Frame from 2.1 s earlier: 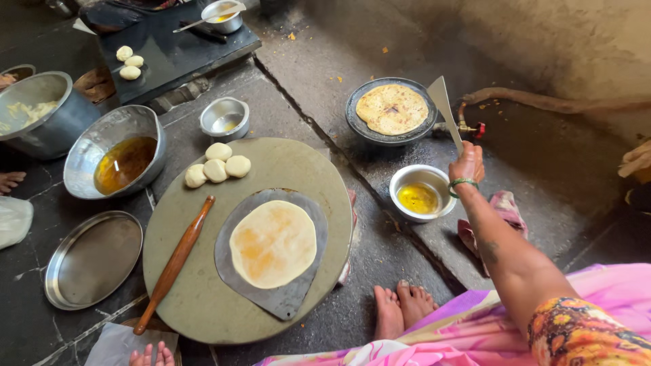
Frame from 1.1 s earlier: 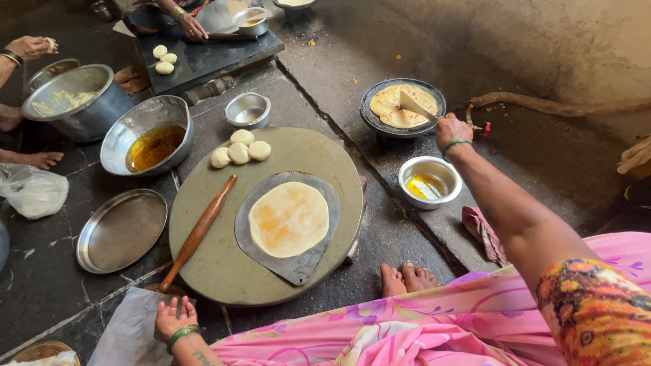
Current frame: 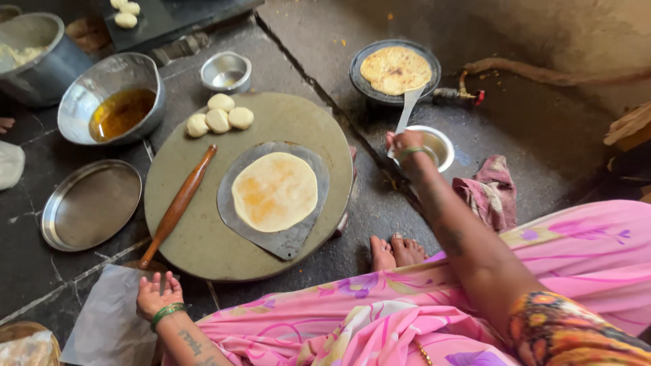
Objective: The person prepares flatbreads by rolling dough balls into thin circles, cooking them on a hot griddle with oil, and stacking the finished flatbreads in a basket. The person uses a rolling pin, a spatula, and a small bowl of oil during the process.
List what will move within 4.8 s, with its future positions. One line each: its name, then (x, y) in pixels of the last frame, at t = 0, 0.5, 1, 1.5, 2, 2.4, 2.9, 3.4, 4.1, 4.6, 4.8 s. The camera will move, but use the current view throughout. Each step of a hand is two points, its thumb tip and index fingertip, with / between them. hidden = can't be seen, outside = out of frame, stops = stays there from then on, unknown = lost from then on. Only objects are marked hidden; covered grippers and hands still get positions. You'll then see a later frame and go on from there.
metal spatula: (407, 112) (388, 104) (360, 71) (436, 88) (421, 81) (415, 80) (398, 71) (196, 259) (60, 333) (323, 145) (343, 141)
cooked golden flatbread: (396, 70) (394, 70) (381, 65) (380, 61) (380, 61) (382, 60) (366, 55) (149, 268) (123, 313) stops
translucent white paper sheet: (112, 320) (112, 320) (112, 320) (112, 320) (112, 320) (112, 320) (112, 320) (123, 320) (128, 312) stops
left hand: (141, 277)/(145, 277) (143, 279)/(135, 276) (135, 291)/(121, 290) (118, 297)/(120, 292) (374, 239)/(402, 239) (370, 243)/(400, 242) (194, 282)/(191, 276) (116, 351)/(126, 349) outside/(140, 365) (130, 324)/(127, 336) (140, 298)/(128, 303)
right hand: (395, 134)/(391, 129) (381, 119)/(385, 110) (362, 111)/(367, 96) (459, 131)/(461, 117) (437, 118)/(435, 105) (423, 116)/(423, 103) (411, 106)/(412, 94) (258, 241)/(248, 234) (181, 275)/(156, 280) (363, 154)/(361, 142) (372, 144)/(369, 134)

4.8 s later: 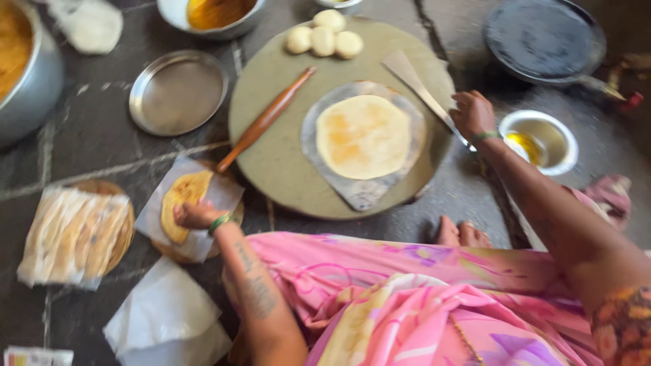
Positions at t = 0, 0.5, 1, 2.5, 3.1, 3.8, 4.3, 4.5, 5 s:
round raw flatbread: (363, 136) (363, 136) (363, 136) (364, 144) (447, 84) (522, 29) (509, 45) (507, 42) (511, 52)
teardrop-shaped metal sheet: (363, 143) (363, 143) (363, 143) (358, 143) outside (512, 36) (500, 38) (501, 38) (506, 23)
left hand: (185, 204)/(174, 206) (251, 184)/(248, 186) (325, 208)/(310, 208) (295, 135)/(297, 125) outside (509, 49)/(507, 50) (500, 17)/(493, 11) (502, 11)/(494, 8) outside
right hand: (454, 112)/(453, 99) (470, 156)/(477, 133) (476, 146)/(475, 133) (478, 136)/(462, 126) (549, 130)/(540, 114) (536, 109)/(533, 93) (530, 41)/(531, 34) (526, 48)/(524, 41) (489, 91)/(492, 75)

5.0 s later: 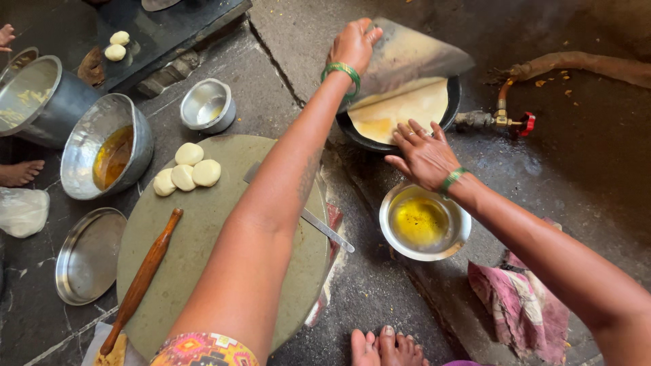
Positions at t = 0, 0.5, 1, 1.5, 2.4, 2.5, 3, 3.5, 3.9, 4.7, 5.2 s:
cooked golden flatbread: (112, 353) (112, 353) (112, 353) (112, 353) (112, 353) (112, 353) (112, 353) (112, 353) (112, 353) (112, 353) outside
teardrop-shaped metal sheet: (407, 59) (352, 16) (241, 251) (271, 245) (254, 249) (257, 249) (247, 252) (259, 254) (253, 266) stops
pale dough ball: (206, 173) (206, 173) (206, 173) (206, 173) (206, 173) (206, 173) (240, 142) (245, 259) (231, 264) (210, 283) (210, 283)
translucent white paper sheet: (104, 344) (104, 344) (104, 344) (104, 344) (104, 344) (104, 344) (104, 344) (104, 344) (104, 344) outside outside
left hand: (379, 30)/(366, 19) outside (180, 296)/(183, 298) (224, 265)/(212, 262) (219, 280)/(213, 269) (219, 278)/(214, 267) (210, 272)/(205, 261) (220, 271)/(213, 261) (197, 308)/(183, 298) outside outside
right hand: (390, 159)/(396, 132) (334, 155)/(343, 123) (434, 229)/(434, 196) (454, 208)/(433, 185) (260, 283)/(266, 244) (254, 296)/(254, 258) (257, 143)/(248, 124) (261, 262)/(258, 229) (252, 268)/(252, 228) (209, 296)/(196, 281) (186, 294)/(188, 289)

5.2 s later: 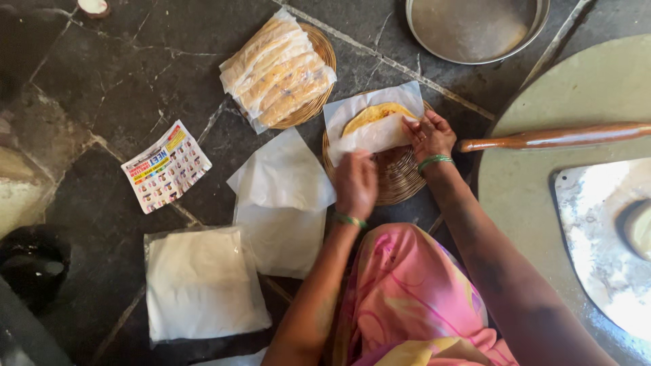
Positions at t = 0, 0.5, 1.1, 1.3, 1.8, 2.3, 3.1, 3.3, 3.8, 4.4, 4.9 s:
cooked golden flatbread: (376, 116) (373, 119) (380, 115) (381, 130) (380, 138) (384, 136) (371, 147) (354, 173) (292, 87) (279, 89) (279, 89)
translucent white paper sheet: (374, 122) (371, 124) (379, 128) (381, 133) (380, 141) (384, 137) (372, 147) (355, 175) (293, 87) (279, 89) (279, 89)
translucent white paper sheet: (283, 175) (283, 175) (283, 175) (283, 175) (283, 175) (283, 175) (283, 175) (283, 175) (283, 175) (272, 210) (284, 144)
translucent white paper sheet: hidden hidden hidden hidden hidden hidden hidden hidden hidden (277, 200) (285, 133)
left hand: (367, 166)/(366, 157) (342, 139)/(331, 115) (342, 120)/(348, 110) (342, 132)/(350, 125) (363, 136)/(351, 132) (359, 145)/(369, 138) (369, 172)/(385, 171) (353, 156)/(363, 150) (314, 102)/(301, 66) (263, 214)/(260, 215) (248, 165)/(269, 136)
right hand: (425, 117)/(426, 113) (409, 106)/(422, 87) (415, 108)/(415, 108) (422, 108)/(421, 106) (390, 132)/(398, 114) (404, 135)/(400, 127) (397, 148)/(402, 140) (409, 170)/(403, 155) (485, 229)/(478, 203) (541, 242)/(536, 207) outside

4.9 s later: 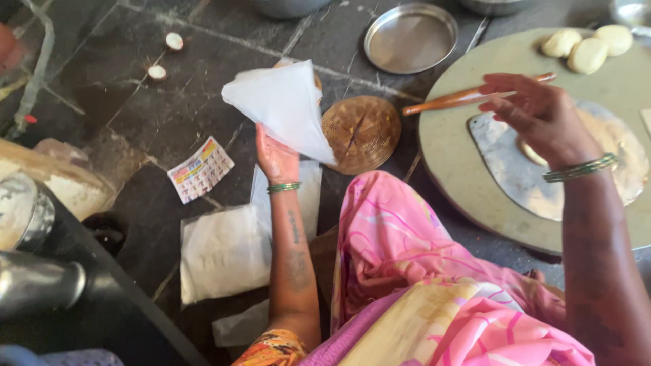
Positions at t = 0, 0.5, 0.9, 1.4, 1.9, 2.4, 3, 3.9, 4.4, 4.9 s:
wooden rolling pin: (473, 96) (473, 96) (473, 96) (473, 96) (473, 96) (473, 96) (473, 96) (458, 92) (441, 94) (535, 145)
translucent white paper sheet: (280, 107) (377, 51) (399, 1) (354, 25) (346, 112) (353, 124) (365, 131) (348, 128) stops
translucent white paper sheet: (282, 110) (374, 58) (316, 98) (280, 127) (272, 177) (279, 187) stops
left hand: (258, 129)/(271, 111) (336, 74)/(367, 47) (278, 110)/(291, 93) (274, 130)/(267, 134) (220, 156)/(171, 146) (337, 108)/(323, 112) (339, 110)/(329, 107) (404, 109)/(397, 98) (416, 114)/(413, 94) (506, 159)/(514, 136)
right hand: (493, 106)/(486, 82) (362, 98)/(375, 40) outside/(393, 4) (369, 45)/(364, 43) (340, 146)/(336, 119) (341, 164)/(338, 137) (431, 197)/(422, 168) (640, 214)/(650, 186) (550, 175)/(567, 145) (548, 161)/(561, 142)

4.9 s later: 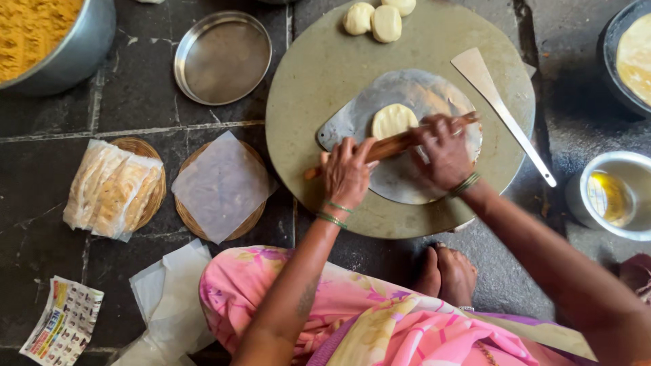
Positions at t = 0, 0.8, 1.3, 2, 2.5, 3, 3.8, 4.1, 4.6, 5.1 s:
teardrop-shaped metal sheet: (402, 137) (402, 137) (402, 137) (402, 137) (402, 137) (402, 137) (404, 154) stops
pale dough ball: (395, 124) (395, 124) (395, 124) (395, 124) (395, 124) (395, 124) (397, 148) stops
wooden rolling pin: (392, 145) (402, 166) (383, 105) (380, 116) (388, 141) (391, 163) (367, 211) (397, 182) (391, 111) (399, 192)
left hand: (375, 163)/(372, 140) (362, 184)/(372, 154) (369, 105)/(346, 70) (352, 97)/(326, 69) (362, 129)/(340, 106) (364, 178)/(346, 140) (342, 210)/(337, 193) (379, 196)/(365, 176) (362, 73)/(342, 46) (364, 209)/(366, 176)
right hand: (411, 150)/(412, 130) (430, 178)/(424, 147) (409, 98)/(416, 69) (408, 99)/(413, 67) (417, 129)/(424, 101) (427, 181)/(433, 147) (464, 96)/(461, 106) (469, 155)/(473, 147) (419, 77)/(432, 52) (430, 216)/(429, 179)

